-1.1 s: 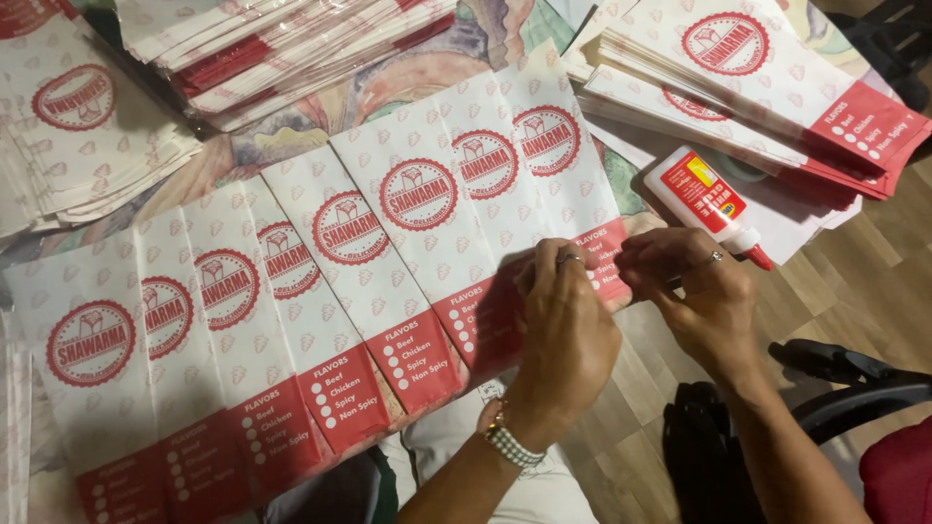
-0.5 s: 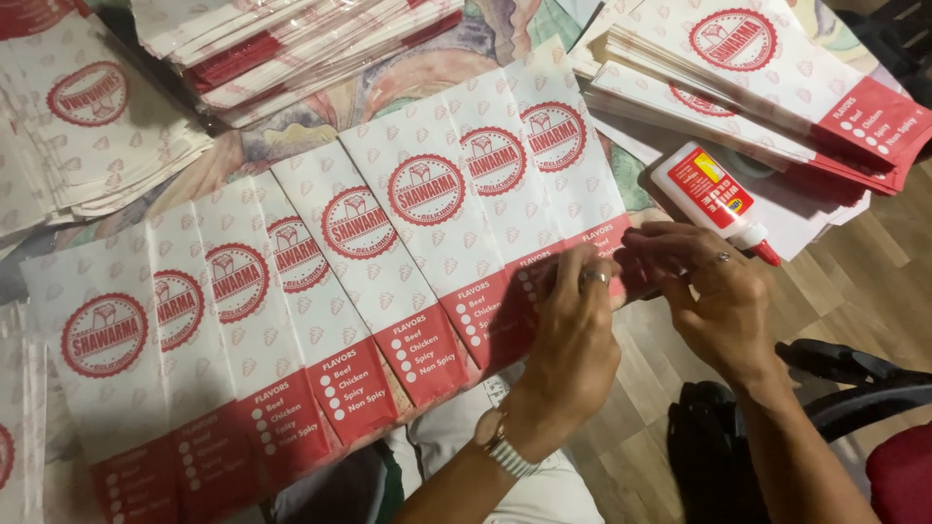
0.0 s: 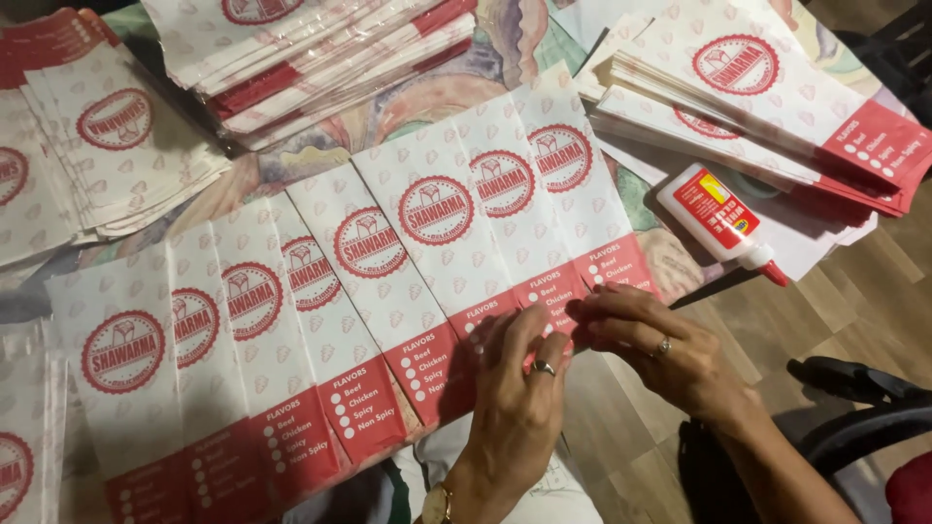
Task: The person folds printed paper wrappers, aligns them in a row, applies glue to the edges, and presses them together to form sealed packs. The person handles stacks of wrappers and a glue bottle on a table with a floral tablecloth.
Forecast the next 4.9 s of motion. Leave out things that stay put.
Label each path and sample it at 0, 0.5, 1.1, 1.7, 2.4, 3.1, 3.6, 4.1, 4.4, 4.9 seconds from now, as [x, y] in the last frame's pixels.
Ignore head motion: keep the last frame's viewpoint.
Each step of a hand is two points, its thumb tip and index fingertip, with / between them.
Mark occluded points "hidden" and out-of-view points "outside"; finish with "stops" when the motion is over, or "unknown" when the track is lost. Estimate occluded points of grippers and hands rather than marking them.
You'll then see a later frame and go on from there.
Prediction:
left hand: [567, 343]/[558, 336] [560, 346]/[550, 347] [551, 338]/[543, 332] [558, 342]/[544, 312] [499, 383]/[489, 382] [480, 367]/[479, 381] [484, 377]/[472, 365] [494, 374]/[480, 356] [475, 391]/[481, 383] [432, 426]/[421, 422]
right hand: [593, 352]/[587, 326] [601, 344]/[590, 333] [569, 333]/[587, 305] [587, 325]/[583, 314] [518, 392]/[516, 368] [523, 367]/[521, 363] [507, 363]/[511, 341] [523, 367]/[512, 351] [529, 351]/[512, 343] [459, 426]/[447, 409]

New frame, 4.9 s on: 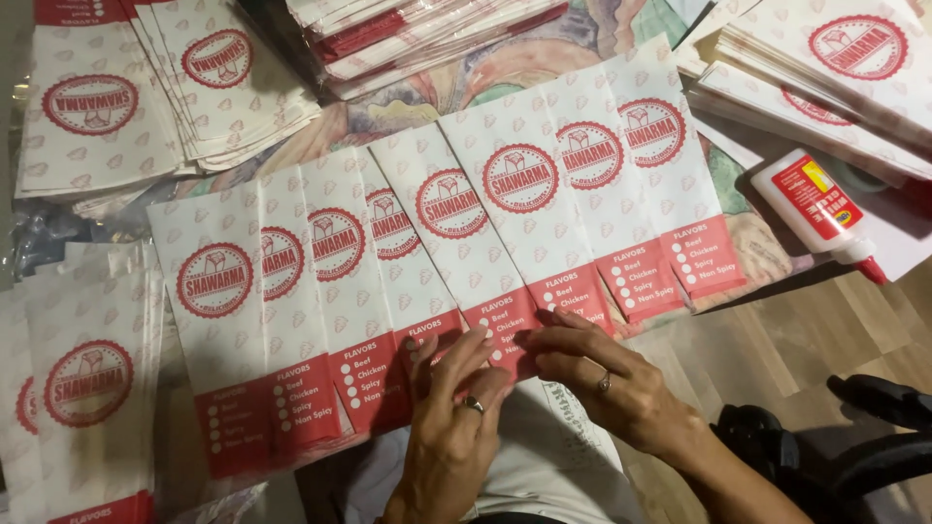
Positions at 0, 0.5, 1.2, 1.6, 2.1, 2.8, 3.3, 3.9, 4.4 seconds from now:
left hand: [511, 379]/[503, 374] [495, 367]/[491, 379] [496, 372]/[486, 350] [487, 365]/[486, 350] [428, 409]/[419, 399] [427, 399]/[414, 410] [421, 388]/[406, 386] [401, 403]/[417, 395] [374, 440]/[357, 412]
right hand: [545, 380]/[536, 362] [539, 361]/[532, 357] [534, 346]/[526, 334] [546, 356]/[531, 344] [463, 409]/[448, 386] [461, 392]/[459, 393] [453, 386]/[449, 372] [467, 386]/[444, 384] [402, 446]/[376, 413]

